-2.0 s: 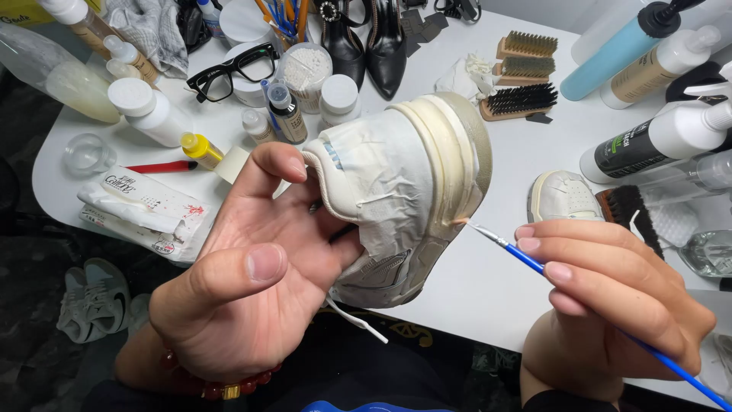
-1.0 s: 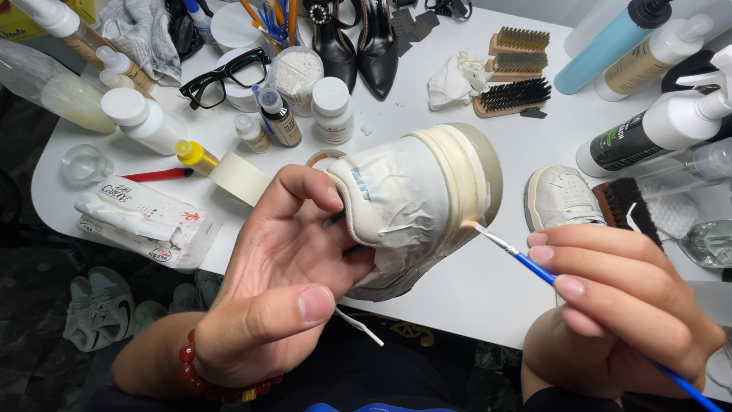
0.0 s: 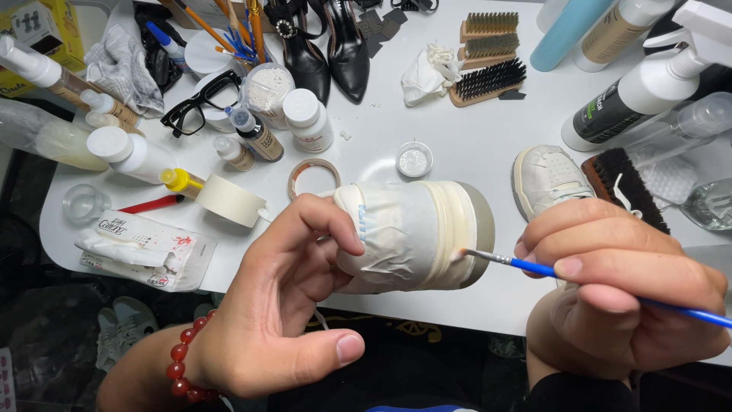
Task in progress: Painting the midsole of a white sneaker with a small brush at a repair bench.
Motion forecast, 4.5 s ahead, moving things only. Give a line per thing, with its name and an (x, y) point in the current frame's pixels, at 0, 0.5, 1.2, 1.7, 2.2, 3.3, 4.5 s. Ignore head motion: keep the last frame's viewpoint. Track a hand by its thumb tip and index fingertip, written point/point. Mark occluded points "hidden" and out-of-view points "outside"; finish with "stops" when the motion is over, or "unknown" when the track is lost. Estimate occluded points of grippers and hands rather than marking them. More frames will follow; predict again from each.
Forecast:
white sneaker with cream midsole: (406, 235) (412, 241) (410, 256) (409, 252) (407, 257) (406, 265) (366, 235)
small blue paintbrush: (600, 286) (613, 243) (602, 266) (589, 319) (616, 216) (624, 168) (524, 330)
left hand: (349, 347)/(359, 246) (382, 346)/(381, 271) (377, 350)/(372, 279) (374, 350)/(362, 279) (377, 366)/(359, 298) (360, 361)/(338, 304) (291, 313)/(295, 243)
right hand: (612, 299)/(588, 251) (624, 236)/(581, 226) (607, 258)/(566, 245) (547, 317)/(520, 293) (600, 203)/(557, 223) (582, 176)/(555, 202) (512, 333)/(532, 310)

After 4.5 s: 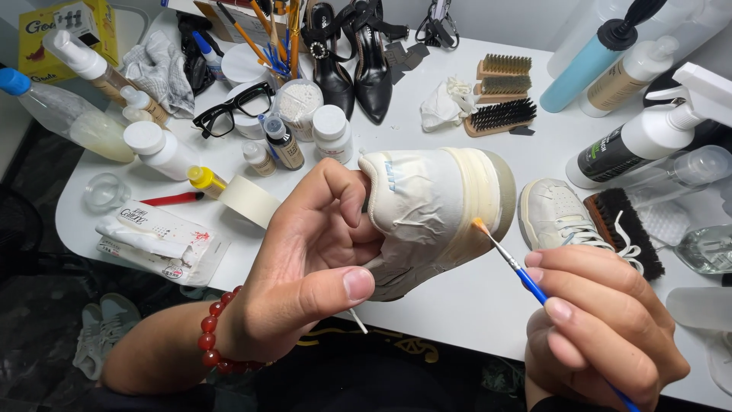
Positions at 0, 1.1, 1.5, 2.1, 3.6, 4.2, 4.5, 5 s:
white sneaker with cream midsole: (423, 220) (398, 208) (412, 224) (414, 225) (417, 252) (407, 258) (402, 252) (401, 247)
small blue paintbrush: (558, 316) (498, 325) (596, 302) (601, 305) (611, 267) (608, 248) (586, 279) (577, 256)
left hand: (356, 282)/(353, 224) (300, 242)/(310, 192) (328, 260)/(331, 210) (324, 262)/(336, 210) (364, 306)/(338, 268) (362, 268)/(311, 261) (351, 282)/(300, 266) (320, 299)/(289, 273)
right hand: (549, 317)/(565, 299) (471, 328)/(492, 302) (577, 282)/(570, 258) (588, 296)/(582, 272) (604, 255)/(564, 260) (594, 241)/(553, 247) (548, 284)/(515, 279) (542, 256)/(515, 255)

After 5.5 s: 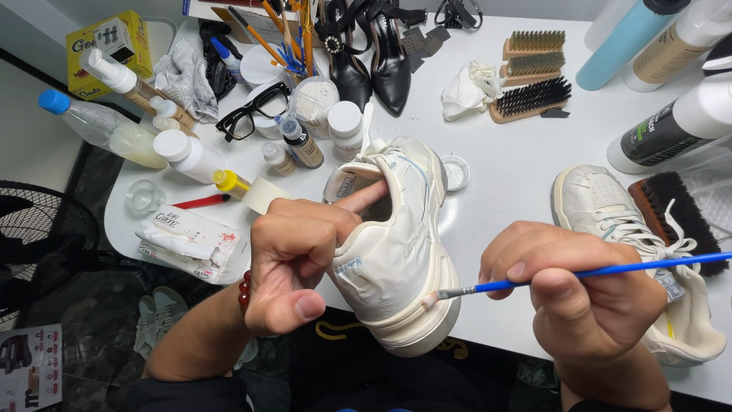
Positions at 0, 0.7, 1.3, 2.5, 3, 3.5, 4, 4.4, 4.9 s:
white sneaker with cream midsole: (398, 238) (400, 245) (394, 254) (374, 256) stops
small blue paintbrush: (583, 275) (580, 287) (588, 228) (567, 242) (568, 247) (572, 247) (572, 261) (573, 270) (575, 289)
left hand: (310, 297)/(288, 269) (309, 311)/(290, 275) (287, 322)/(282, 287) (225, 303)/(256, 272) (219, 301)/(249, 270) (221, 302)/(247, 269) (224, 304)/(249, 270) (180, 318)/(239, 273) (177, 313)/(236, 270)
right hand: (553, 273)/(517, 265) (555, 277)/(521, 269) (541, 232)/(516, 236) (548, 251)/(517, 251) (548, 255)/(515, 248) (561, 254)/(527, 254) (560, 266)/(529, 257) (541, 271)/(518, 264) (545, 291)/(520, 287)

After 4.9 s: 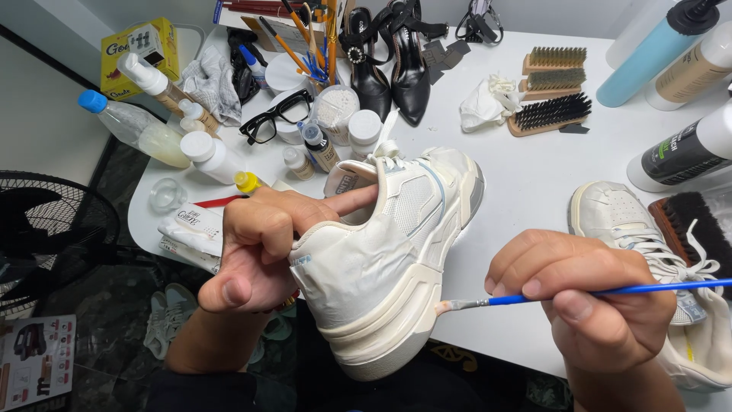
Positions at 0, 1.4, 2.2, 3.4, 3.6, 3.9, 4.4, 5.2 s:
white sneaker with cream midsole: (391, 252) (389, 260) (395, 180) (387, 139) (401, 151) (402, 157) (452, 215) (437, 238)
small blue paintbrush: (589, 292) (579, 294) (658, 203) (714, 163) (723, 162) outside (660, 155) (599, 204)
left hand: (212, 289)/(261, 259) (180, 289)/(246, 255) (217, 230)/(273, 216) (384, 73)/(399, 52) (390, 94)/(396, 77) (386, 137)/(404, 70) (370, 173)/(370, 155) (390, 267)/(410, 208)
right hand: (558, 293)/(534, 288) (561, 286)/(541, 277) (716, 229)/(658, 231) outside/(704, 226) outside/(723, 200) outside (626, 144)/(611, 158) (600, 193)/(585, 204)

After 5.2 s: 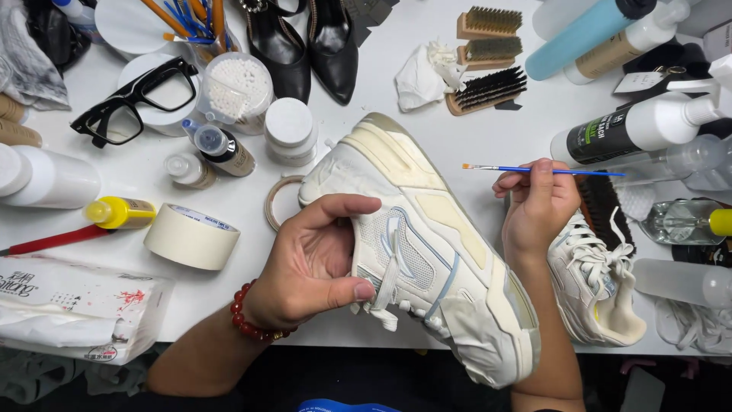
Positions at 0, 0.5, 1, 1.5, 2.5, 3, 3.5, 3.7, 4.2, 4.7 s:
white sneaker with cream midsole: (423, 246) (426, 252) (420, 257) (367, 249) (384, 276) (385, 272) (381, 261) stops
small blue paintbrush: (543, 171) (540, 180) (549, 184) (549, 185) (563, 266) (549, 308) (519, 313) (532, 308) (518, 303) (516, 308)
left hand: (364, 291)/(379, 204) (358, 305)/(373, 235) (356, 302)/(369, 233) (293, 281)/(299, 222) (324, 300)/(352, 235) (328, 299)/(355, 239) (337, 302)/(361, 249) (339, 305)/(363, 255) (346, 310)/(372, 262) (349, 311)/(375, 264)
right hand: (546, 159)/(528, 169) (531, 169)/(522, 173) (543, 175)/(535, 179) (549, 173)/(537, 180) (582, 253)/(571, 246) (561, 293)/(560, 271) (492, 299)/(508, 270) (518, 311)/(528, 281) (501, 304)/(514, 271) (510, 315)/(522, 283)

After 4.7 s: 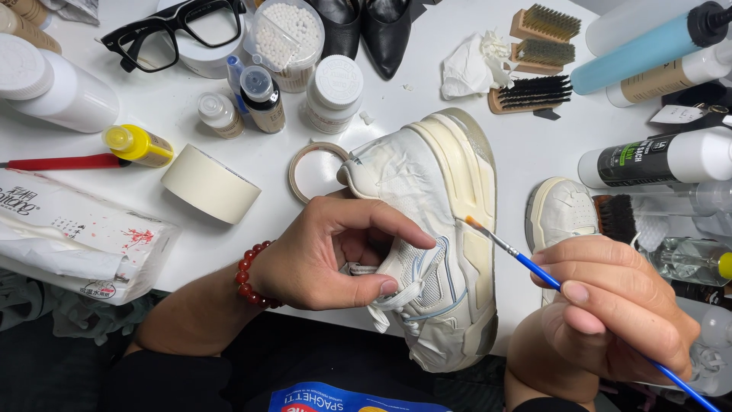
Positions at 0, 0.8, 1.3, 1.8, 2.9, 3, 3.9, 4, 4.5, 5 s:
white sneaker with cream midsole: (435, 240) (433, 243) (433, 241) (432, 238) (437, 239) (435, 237) (434, 230) stops
small blue paintbrush: (589, 314) (584, 314) (575, 323) (569, 335) (602, 349) (602, 354) (618, 328) (616, 329) (620, 337) (637, 315)
left hand: (389, 287)/(425, 243) (389, 286)/(427, 244) (392, 285)/(429, 243) (392, 280)/(427, 239) (377, 260)/(410, 213) (377, 259)/(409, 212) (375, 251)/(402, 203) (374, 250)/(401, 201) stops
right hand: (587, 320)/(595, 290) (565, 305)/(574, 276) (543, 304)/(568, 278) (527, 317)/(550, 296) (557, 327)/(576, 308) (569, 339)/(587, 324) (604, 319)/(599, 306) (603, 325)/(600, 301) (602, 338)/(596, 313) (659, 313)/(633, 300)

